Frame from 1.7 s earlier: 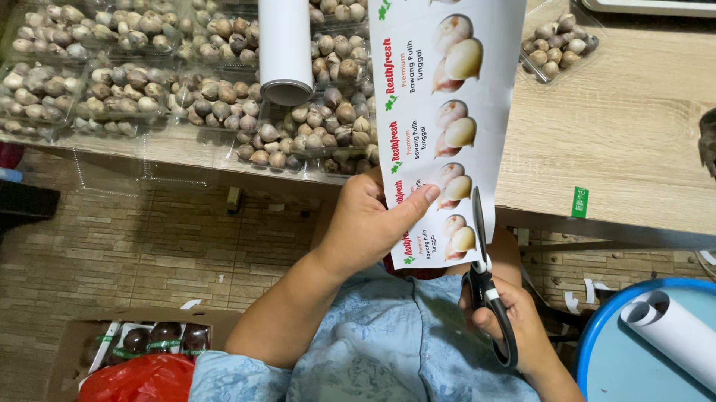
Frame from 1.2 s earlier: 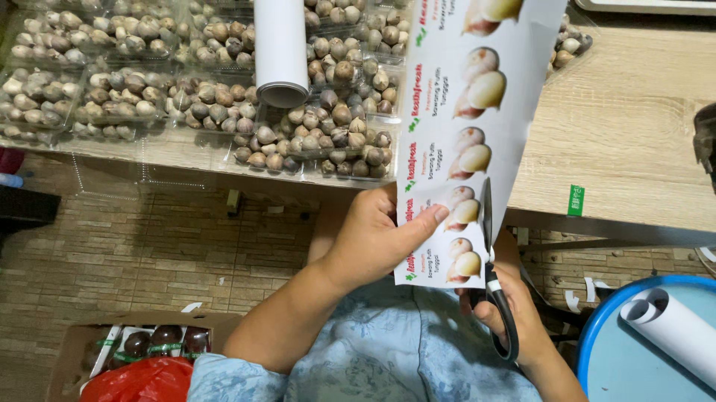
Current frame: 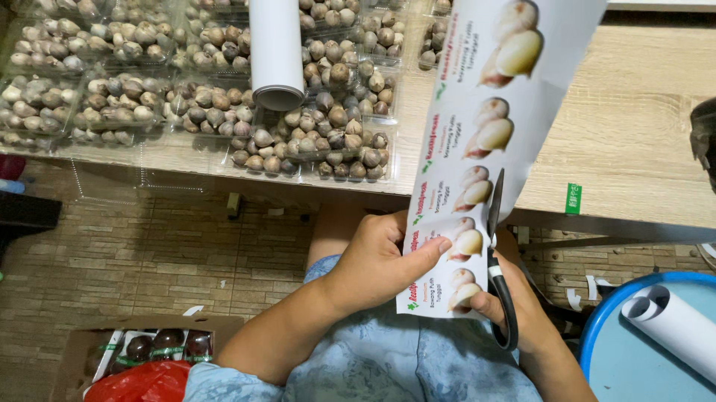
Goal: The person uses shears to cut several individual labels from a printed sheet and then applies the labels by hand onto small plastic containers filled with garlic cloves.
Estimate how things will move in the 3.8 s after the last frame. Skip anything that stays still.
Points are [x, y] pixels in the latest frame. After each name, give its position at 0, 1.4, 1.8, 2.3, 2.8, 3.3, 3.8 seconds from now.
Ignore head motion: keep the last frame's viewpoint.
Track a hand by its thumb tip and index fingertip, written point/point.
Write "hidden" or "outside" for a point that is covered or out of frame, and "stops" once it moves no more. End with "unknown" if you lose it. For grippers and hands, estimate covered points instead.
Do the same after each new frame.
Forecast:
black and white shears: [493, 259] [488, 252] [485, 251] [497, 248] [508, 240] [515, 231] [519, 220]
printed garlic label sheet: [479, 162] [452, 172] [452, 175] [466, 199] [476, 216] [480, 221] [481, 227]
left hand: [443, 243]/[451, 233] [441, 190]/[443, 186] [440, 191]/[437, 193] [453, 213]/[460, 203] [463, 224]/[467, 221] [465, 230]/[464, 234] [465, 240]/[455, 249]
right hand: [478, 297]/[457, 252] [476, 292]/[466, 282] [469, 289]/[465, 285] [481, 291]/[462, 270] [492, 283]/[467, 260] [500, 277]/[472, 274] [500, 265]/[473, 238]

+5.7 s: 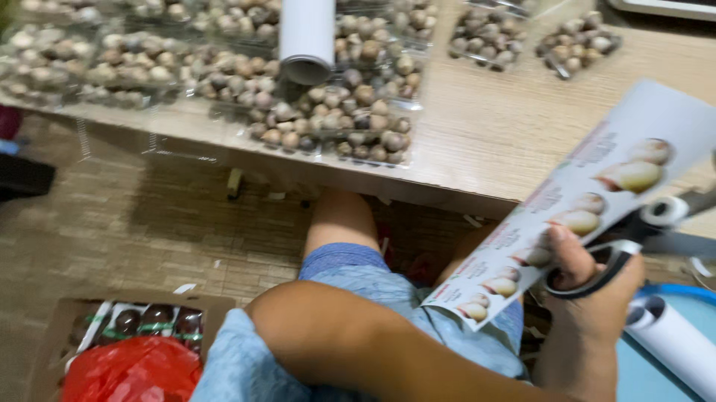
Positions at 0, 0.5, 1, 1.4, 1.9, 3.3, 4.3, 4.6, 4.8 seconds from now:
black and white shears: [654, 218] outside [698, 250] [570, 228] [480, 271] [485, 257] [509, 253] stops
printed garlic label sheet: [576, 210] [633, 222] [478, 213] [387, 210] [337, 185] [364, 191] [381, 195] stops
right hand: [555, 225]/[571, 207] [632, 228]/[659, 217] [589, 232]/[603, 230] [493, 239]/[504, 237] [465, 301]/[451, 286] [469, 292]/[458, 293] [480, 287]/[471, 285] [479, 287]/[470, 289] [483, 290]/[471, 282]

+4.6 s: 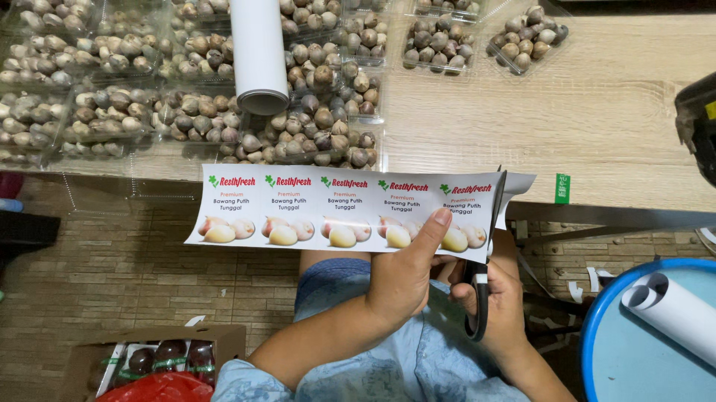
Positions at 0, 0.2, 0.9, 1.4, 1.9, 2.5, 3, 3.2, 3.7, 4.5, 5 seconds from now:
black and white shears: [486, 252] [490, 253] [493, 255] [529, 236] [535, 211] [472, 226] [470, 223] [470, 221] [475, 213] [479, 201] [481, 184]
printed garlic label sheet: [349, 209] [351, 209] [354, 211] [362, 210] [369, 150] [386, 138] [386, 141] [387, 141] [395, 146] [399, 145] [388, 136]
left hand: [446, 212]/[453, 224] [449, 216]/[449, 218] [451, 222]/[444, 222] [450, 229]/[449, 227] [407, 147]/[414, 157] [422, 128]/[411, 123] [423, 132]/[417, 133] [423, 132]/[412, 122] [429, 142]/[420, 128] [444, 145]/[440, 149] [447, 138]/[430, 125]
right hand: [459, 290]/[456, 291] [463, 292]/[456, 284] [464, 291]/[453, 274] [479, 260]/[476, 256] [502, 244]/[489, 235] [457, 265]/[448, 270] [457, 261]/[447, 265] [455, 257]/[448, 268] [457, 250]/[450, 258] [454, 229]/[451, 241] [456, 200]/[452, 221]

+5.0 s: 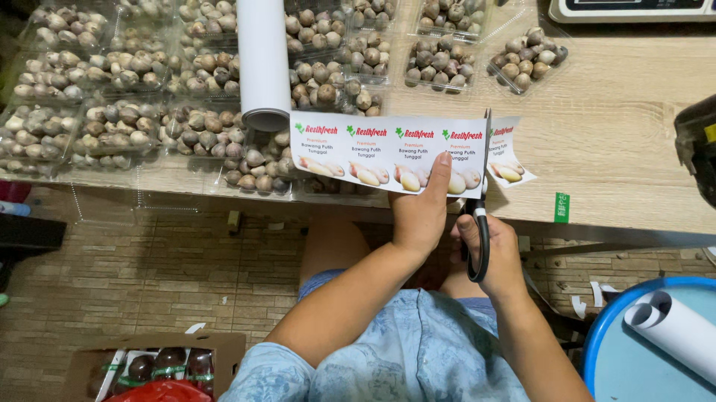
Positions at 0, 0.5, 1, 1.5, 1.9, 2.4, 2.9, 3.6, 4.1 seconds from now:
black and white shears: [481, 201] [524, 180] [468, 243] [459, 231] [458, 229] [465, 220] [470, 210] [523, 181] [458, 241]
printed garlic label sheet: [389, 153] [399, 168] [391, 144] [405, 155] [404, 155] [415, 158] [409, 160] [420, 181] [415, 138]
left hand: [447, 156]/[431, 143] [459, 179]/[447, 178] [414, 138]/[424, 167] [428, 149]/[438, 172] [427, 151]/[434, 160] [438, 154]/[425, 180] [445, 158]/[448, 189] [466, 173]/[451, 202] [403, 136]/[410, 132]
right hand: [456, 216]/[452, 237] [473, 202]/[477, 214] [454, 281]/[442, 272] [449, 273]/[438, 273] [445, 265]/[442, 275] [446, 249]/[446, 262] [442, 235]/[447, 250] [473, 207]/[477, 215] [450, 278]/[437, 270]

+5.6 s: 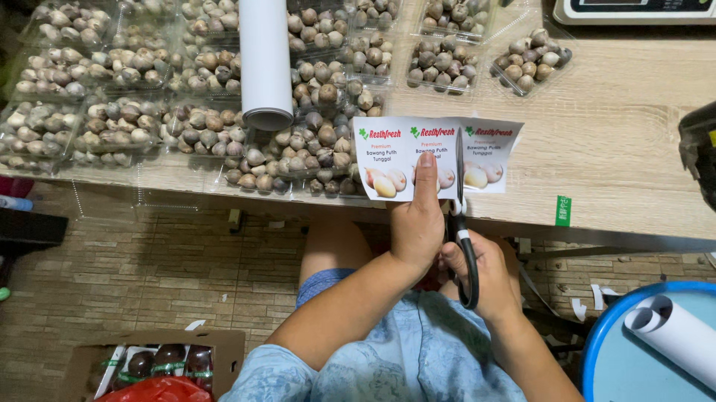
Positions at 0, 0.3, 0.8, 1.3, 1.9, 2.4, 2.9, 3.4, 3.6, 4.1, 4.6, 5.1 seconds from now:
black and white shears: [460, 212] [465, 205] [463, 191] [468, 187] [468, 185] [470, 178] [468, 183] [512, 176] [533, 178] [518, 223] [467, 243] [462, 241]
printed garlic label sheet: [431, 157] [427, 159] [417, 155] [423, 159] [421, 161] [419, 165] [416, 165] [433, 184] [453, 200] [449, 158] [452, 151] [450, 151]
single garlic label: [490, 154] [489, 154] [481, 168] stops
left hand: [428, 161]/[444, 192] [430, 163]/[447, 193] [434, 168]/[447, 196] [437, 176]/[446, 203] [439, 182]/[444, 207] [434, 173]/[439, 192] [431, 167]/[439, 189] [450, 180]/[451, 189] [425, 170]/[427, 165] [428, 137]/[428, 144] stops
right hand: [441, 242]/[447, 261] [446, 233]/[448, 257] [449, 213]/[445, 241] [456, 209]/[448, 240] [454, 207]/[448, 234] [459, 201]/[447, 229] [457, 209]/[447, 232] [464, 210]/[468, 217] [485, 217]/[492, 223] [488, 257]/[482, 252] [457, 283]/[458, 291] [455, 281]/[454, 289]

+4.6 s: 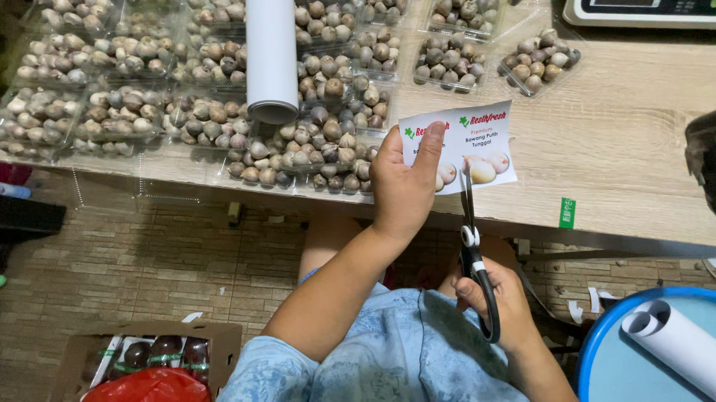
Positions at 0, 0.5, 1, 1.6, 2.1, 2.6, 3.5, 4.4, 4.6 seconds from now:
black and white shears: [470, 241] [466, 239] [466, 239] [469, 229] [475, 215] [482, 198] [650, 149] [657, 114] [657, 114]
printed garlic label sheet: [458, 147] [455, 147] [457, 151] [462, 158] [468, 162] [457, 158] [442, 123] [451, 124] [503, 135]
single garlic label: hidden hidden hidden hidden [500, 159] [494, 173] [494, 173] [489, 175] [565, 183]
left hand: [436, 129]/[436, 133] [434, 131]/[436, 136] [436, 132]/[436, 143] [443, 137]/[445, 145] [457, 136]/[454, 158] [465, 132]/[463, 150] [457, 164]/[448, 116] [448, 165]/[475, 119] [485, 163]/[511, 146]
right hand: [458, 281]/[458, 289] [456, 279]/[454, 287] [453, 273]/[462, 296] [452, 261]/[462, 286] [457, 241]/[458, 261] [462, 219]/[459, 244] [622, 186]/[647, 193] [501, 205]/[496, 193] [585, 217]/[581, 206]

